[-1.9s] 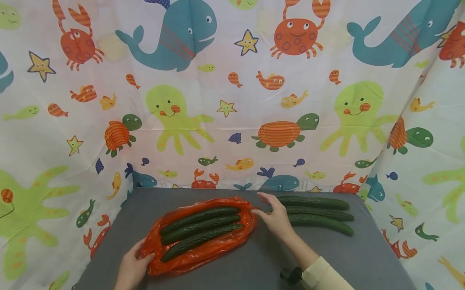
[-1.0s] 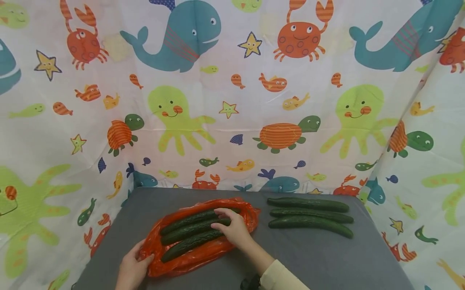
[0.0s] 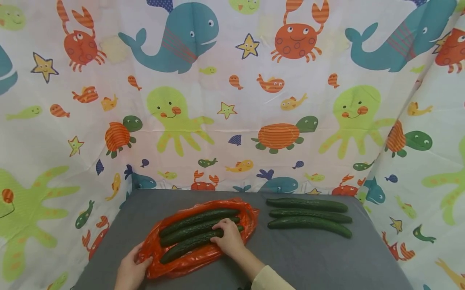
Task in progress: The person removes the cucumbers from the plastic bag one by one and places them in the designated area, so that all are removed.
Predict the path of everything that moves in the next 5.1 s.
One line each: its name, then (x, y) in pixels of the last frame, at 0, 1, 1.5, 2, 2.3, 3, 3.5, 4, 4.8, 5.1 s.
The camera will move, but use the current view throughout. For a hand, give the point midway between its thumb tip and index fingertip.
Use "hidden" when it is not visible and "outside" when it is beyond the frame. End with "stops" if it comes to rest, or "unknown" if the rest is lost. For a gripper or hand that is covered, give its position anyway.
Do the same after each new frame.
green cucumber: (199, 240) (197, 232) (199, 226) (208, 217) (216, 215) (231, 212) (248, 211) (263, 211) (291, 216) (300, 221)
right hand: (213, 233) (211, 227) (213, 219) (222, 210) (231, 209) (253, 208) (267, 208) (281, 210) (304, 216) (313, 220)

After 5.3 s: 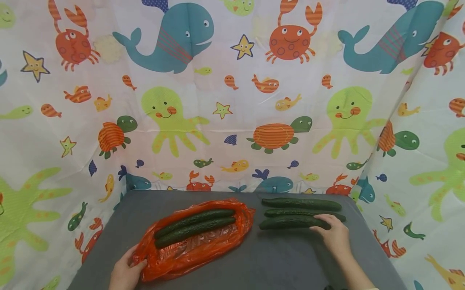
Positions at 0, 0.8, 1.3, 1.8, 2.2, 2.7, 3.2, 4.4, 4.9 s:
green cucumber: (300, 222) (308, 232) stops
right hand: (313, 221) (316, 231) (309, 221) (288, 213) (273, 213) (257, 211) (237, 212) (211, 225) (210, 226)

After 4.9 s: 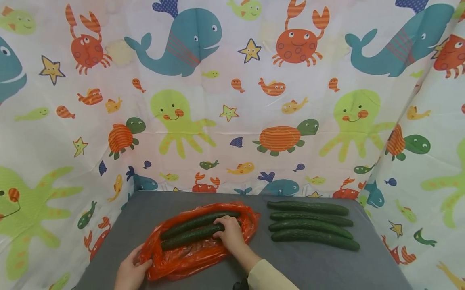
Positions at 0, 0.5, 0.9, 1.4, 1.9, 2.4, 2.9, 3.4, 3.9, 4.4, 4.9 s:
green cucumber: (199, 233) (199, 228) (200, 225) (209, 224) (228, 223) (243, 225) (258, 229) (281, 232) (300, 239) (310, 246) (314, 247)
right hand: (215, 227) (218, 221) (220, 218) (232, 218) (250, 219) (264, 224) (278, 227) (299, 232) (317, 240) (327, 245) (328, 248)

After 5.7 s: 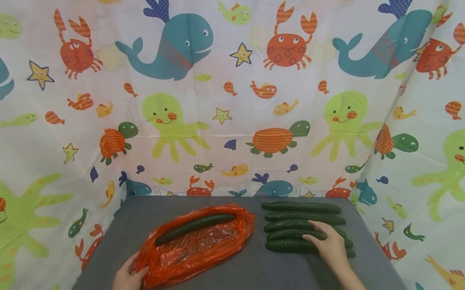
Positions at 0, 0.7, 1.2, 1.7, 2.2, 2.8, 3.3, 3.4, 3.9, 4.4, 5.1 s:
green cucumber: (194, 224) (194, 224) (194, 224) (194, 224) (194, 224) (195, 224) (195, 227) (195, 227) (196, 228) (195, 230) (225, 227)
right hand: (306, 226) (277, 217) (255, 210) (231, 216) (219, 220) (217, 219) (218, 220) (217, 220) (216, 221) (221, 220) (252, 222)

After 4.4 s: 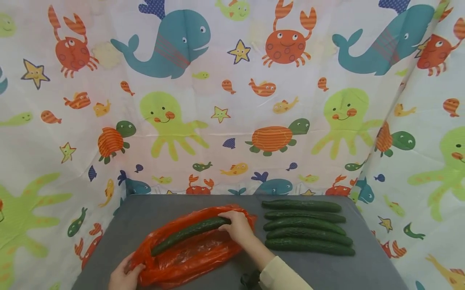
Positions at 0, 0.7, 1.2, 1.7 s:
green cucumber: (194, 229) (224, 226) (260, 231) (288, 244)
right hand: (220, 219) (251, 221) (284, 231) (309, 243)

